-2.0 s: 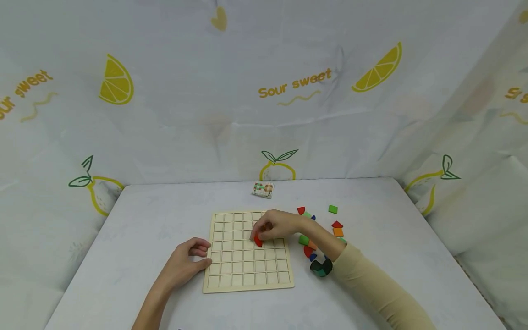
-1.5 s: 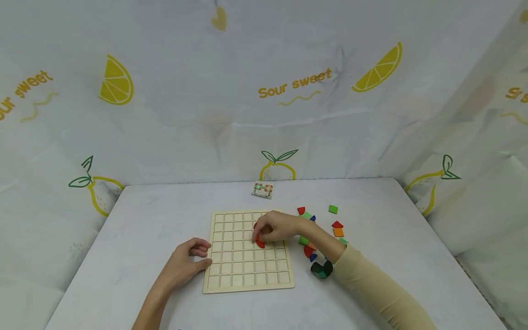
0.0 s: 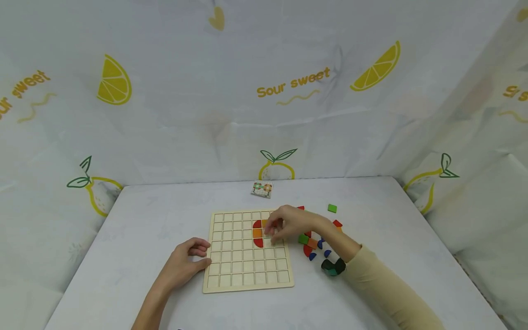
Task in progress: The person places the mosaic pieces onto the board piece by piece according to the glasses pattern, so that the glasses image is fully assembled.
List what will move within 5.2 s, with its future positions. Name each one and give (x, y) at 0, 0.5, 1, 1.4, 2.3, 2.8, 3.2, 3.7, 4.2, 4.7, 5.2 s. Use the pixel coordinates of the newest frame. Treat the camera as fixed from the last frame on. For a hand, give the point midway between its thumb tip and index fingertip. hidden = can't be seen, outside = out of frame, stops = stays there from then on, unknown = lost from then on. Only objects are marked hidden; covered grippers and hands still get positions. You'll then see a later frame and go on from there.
pale orange square tile: (312, 244) (312, 244) (312, 244) (312, 244) (313, 242) (313, 242) (313, 240) (302, 235) (280, 234) (271, 241) (268, 242)
right hand: (275, 240) (292, 229) (308, 236) (317, 244) (320, 247) (320, 247) (320, 245) (308, 237) (286, 238) (276, 245) (273, 245)

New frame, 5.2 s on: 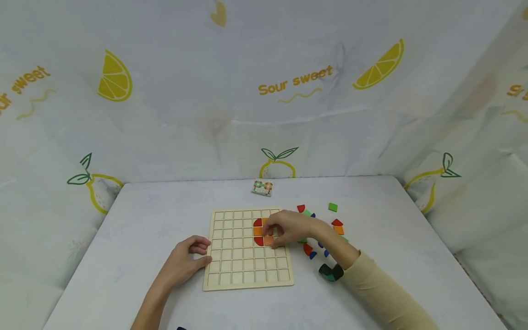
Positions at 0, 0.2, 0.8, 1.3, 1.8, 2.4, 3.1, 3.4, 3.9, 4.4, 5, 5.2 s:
red quarter-circle tile: (301, 208) (301, 208) (301, 208) (301, 208) (301, 208) (301, 206) (301, 204) (300, 203) (295, 209) (286, 221) (279, 237) (280, 238)
right hand: (274, 244) (274, 243) (277, 241) (293, 223) (305, 210) (304, 208) (304, 208) (303, 207) (298, 211) (290, 226) (283, 243) (283, 244)

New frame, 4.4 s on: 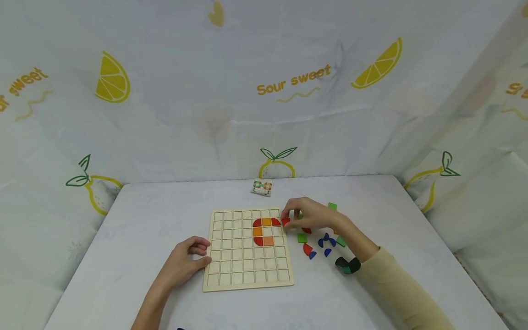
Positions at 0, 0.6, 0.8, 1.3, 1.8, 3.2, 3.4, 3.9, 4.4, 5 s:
red quarter-circle tile: (285, 221) (279, 237) stops
right hand: (289, 226) (282, 243) (283, 244) (282, 242) (284, 239) (335, 226) (342, 230) (345, 231) (346, 231) (339, 230)

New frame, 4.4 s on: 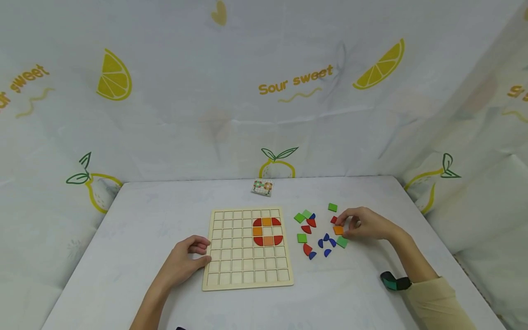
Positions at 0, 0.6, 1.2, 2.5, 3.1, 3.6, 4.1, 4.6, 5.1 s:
bright orange square tile: (338, 229) (333, 227) (299, 228) (278, 231) stops
right hand: (346, 232) (339, 230) (307, 230) (284, 233) (285, 232) (299, 229) (321, 233) (332, 238) (332, 238)

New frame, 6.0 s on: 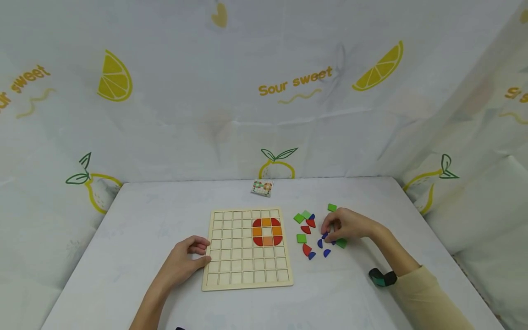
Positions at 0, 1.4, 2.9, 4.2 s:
blue semicircle tile: (325, 235) (293, 236) (278, 251) (277, 251)
right hand: (331, 239) (299, 240) (283, 254) (316, 217)

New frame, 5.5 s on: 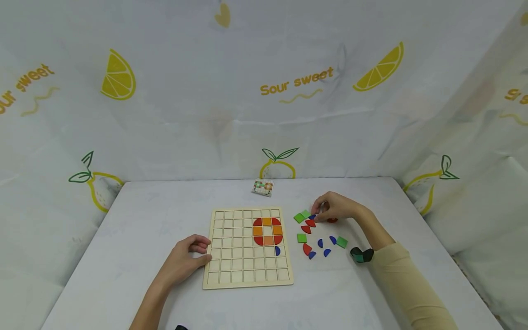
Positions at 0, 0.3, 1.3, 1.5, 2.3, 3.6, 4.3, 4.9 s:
blue semicircle tile: (313, 216) (313, 217) (291, 233) (286, 242) (281, 260) stops
right hand: (321, 219) (321, 220) (299, 236) (294, 244) (288, 263) (293, 254) (316, 249) (325, 245)

